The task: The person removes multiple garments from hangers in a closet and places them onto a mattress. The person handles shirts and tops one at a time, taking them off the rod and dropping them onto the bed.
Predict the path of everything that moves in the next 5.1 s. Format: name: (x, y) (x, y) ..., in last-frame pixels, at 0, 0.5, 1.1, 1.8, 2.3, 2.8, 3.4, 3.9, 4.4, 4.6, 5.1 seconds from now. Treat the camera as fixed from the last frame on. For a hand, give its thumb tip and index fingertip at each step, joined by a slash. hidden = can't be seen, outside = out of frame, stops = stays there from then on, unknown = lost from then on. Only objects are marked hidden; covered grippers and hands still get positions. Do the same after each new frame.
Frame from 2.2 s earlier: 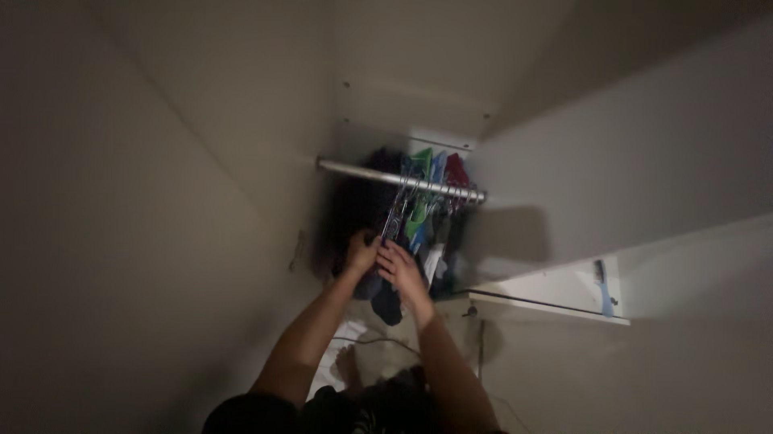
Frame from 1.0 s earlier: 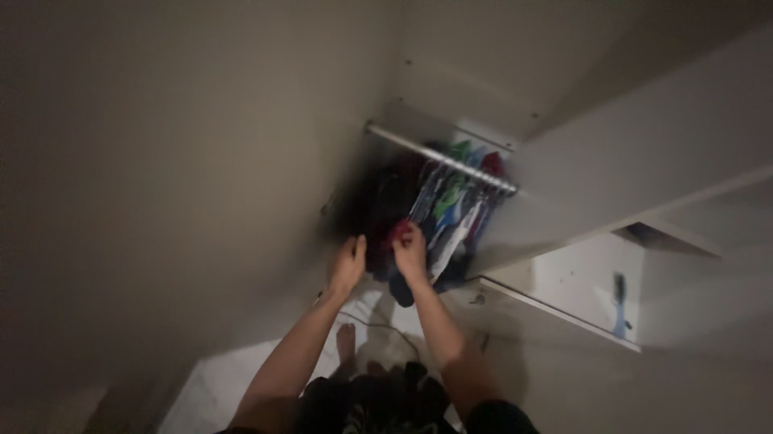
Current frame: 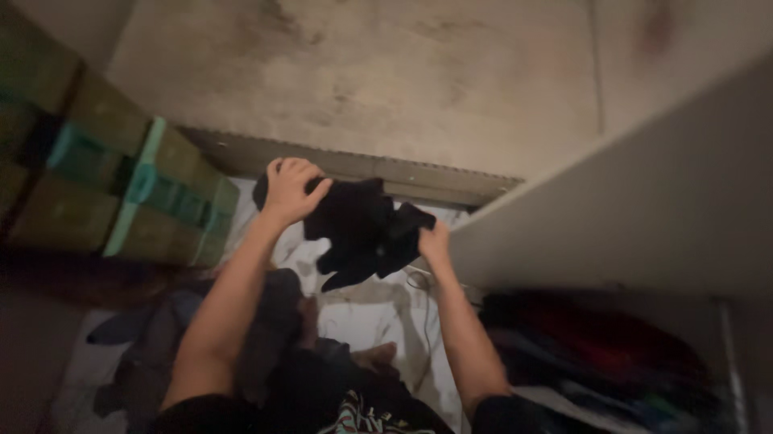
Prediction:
black garment on wire hanger: (360, 224) (389, 189) (381, 206) (383, 229) stops
red long-sleeved shirt on hanger: (592, 340) (592, 340) (592, 340) (592, 340) (592, 340) (592, 340) (592, 340) (623, 324) (620, 318) (628, 318) (637, 323)
left hand: (328, 185)/(319, 179) (324, 158)/(319, 152) (340, 171)/(334, 166) (351, 212)/(350, 211) (391, 222)/(394, 209) (521, 318)/(525, 295) (634, 415)/(633, 401) (656, 369)/(652, 357) (651, 361)/(651, 357) (657, 357)/(656, 355) (647, 356)/(645, 355)
right hand: (422, 223)/(419, 220) (433, 172)/(431, 156) (423, 190)/(423, 188) (395, 223)/(395, 225) (427, 230)/(422, 219) (536, 326)/(533, 304) (631, 426)/(628, 405) (681, 407)/(672, 389) (653, 392)/(658, 386) (644, 375)/(666, 376) (645, 361)/(647, 361)

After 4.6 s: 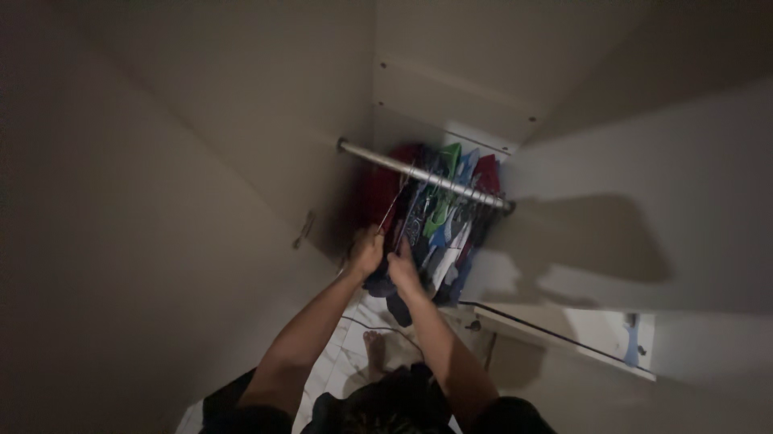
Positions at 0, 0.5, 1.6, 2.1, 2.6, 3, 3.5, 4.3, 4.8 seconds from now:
red long-sleeved shirt on hanger: (382, 199) (372, 210) outside outside outside outside outside outside outside
left hand: (379, 236)/(380, 232) (358, 263)/(360, 261) outside outside outside outside outside outside outside
right hand: (390, 253)/(400, 230) (386, 240)/(392, 231) outside outside outside outside outside outside outside/(33, 424)

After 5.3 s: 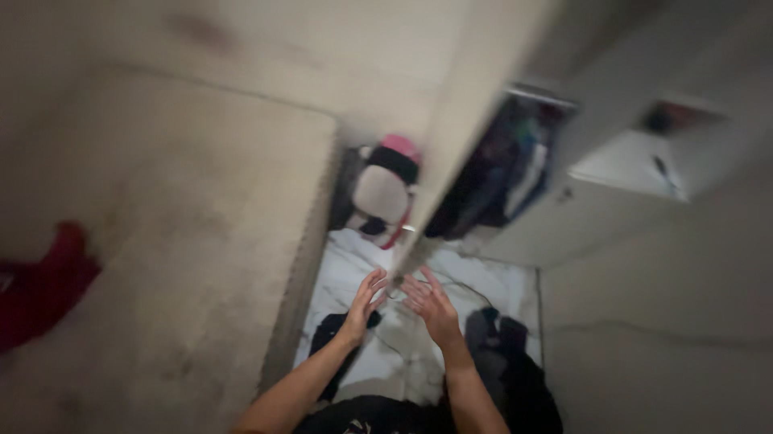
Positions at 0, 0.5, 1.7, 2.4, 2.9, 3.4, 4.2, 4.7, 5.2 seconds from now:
black shorts on purple hanger: hidden (473, 154) (483, 98) (473, 113) (467, 125) (451, 183) (362, 330) (310, 370) (231, 328)
left hand: (368, 290)/(378, 272) (452, 289)/(461, 275) (470, 131)/(473, 130) (473, 137)/(476, 136) (454, 157)/(456, 155) (429, 196)/(430, 195) (323, 389)/(327, 395) outside (157, 390)/(165, 390)
right hand: (437, 288)/(422, 269) (527, 333)/(520, 309) (489, 141)/(481, 140) (474, 152)/(468, 142) (478, 149)/(477, 145) (487, 129)/(477, 129) (386, 258)/(385, 255) (300, 268)/(287, 272) (233, 234)/(225, 243)

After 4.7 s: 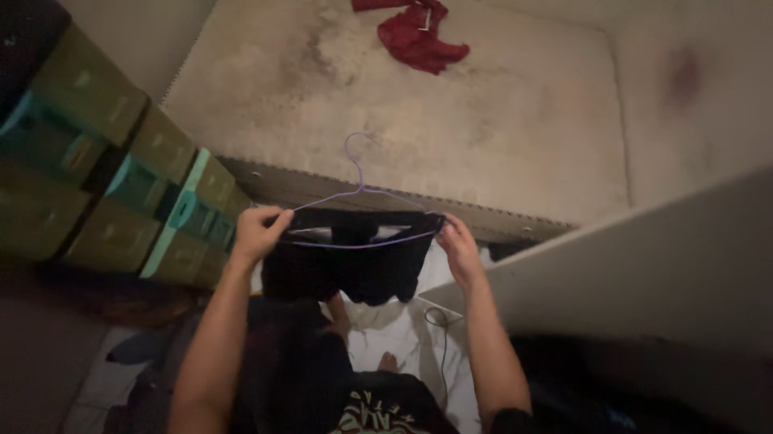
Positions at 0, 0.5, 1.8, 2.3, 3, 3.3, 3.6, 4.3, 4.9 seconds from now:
black shorts on purple hanger: (350, 253) (391, 195) (393, 133) (401, 126) stops
left hand: (291, 211)/(286, 213) (331, 128)/(331, 134) (385, 60)/(384, 48) (385, 121)/(383, 117) (417, 203)/(427, 192) (448, 281)/(467, 266) (468, 369)/(492, 360) outside outside
right hand: (450, 228)/(444, 215) (476, 155)/(466, 150) (442, 89)/(438, 94) (406, 133)/(414, 139) (421, 202)/(429, 193) (447, 284)/(465, 272) (467, 376)/(487, 363) outside outside

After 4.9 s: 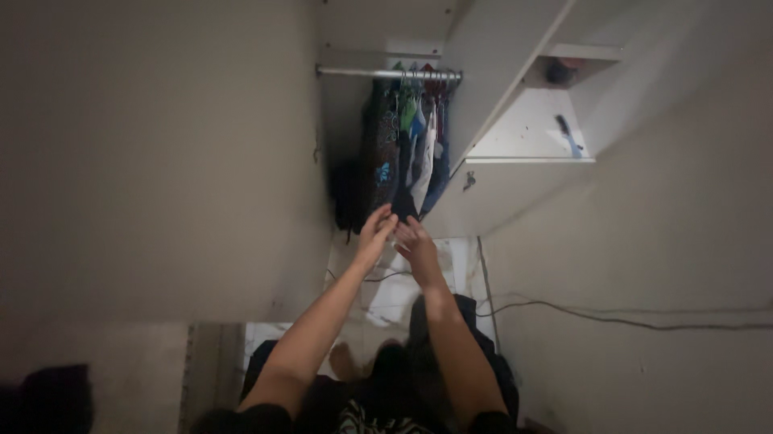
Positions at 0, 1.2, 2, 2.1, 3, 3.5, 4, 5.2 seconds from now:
brown and blue batik shirt: (383, 154) (379, 153) (375, 139) (372, 140) (358, 161) (353, 189) (342, 317) (99, 405)
navy blue garment on hanger: hidden hidden (398, 124) (396, 126) (395, 160) (389, 163) stops
left hand: (393, 217)/(389, 205) (383, 140)/(381, 145) (376, 129)/(376, 138) (375, 129)/(376, 137) (365, 164)/(370, 175) (344, 212)/(348, 219) (293, 362)/(304, 368) outside
right hand: (418, 224)/(409, 216) (391, 158)/(390, 143) (394, 142)/(398, 148) (394, 142)/(398, 147) (404, 132)/(406, 137) (390, 137)/(394, 133) (352, 269)/(350, 281) outside

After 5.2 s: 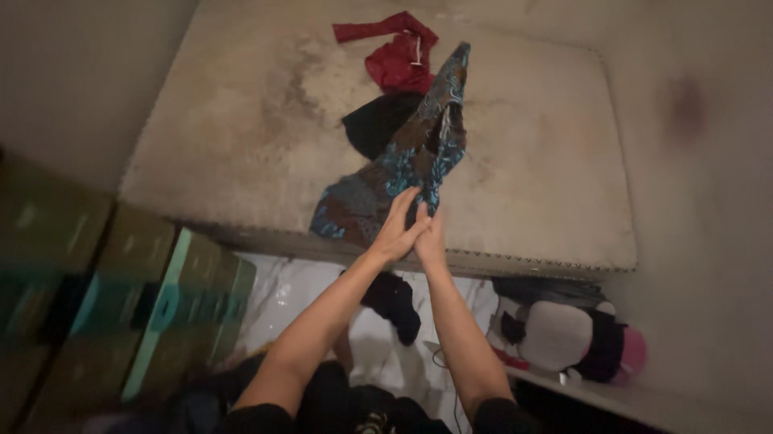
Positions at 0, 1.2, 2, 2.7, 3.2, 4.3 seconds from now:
brown and blue batik shirt: (399, 169) (372, 178) stops
navy blue garment on hanger: (594, 401) (594, 401) (594, 401) (594, 401) (594, 401) outside
left hand: (427, 221)/(417, 189) (400, 235)/(399, 218) (533, 427)/(526, 377) outside outside outside
right hand: (422, 206)/(420, 195) (431, 233)/(414, 223) outside/(537, 386) outside outside outside

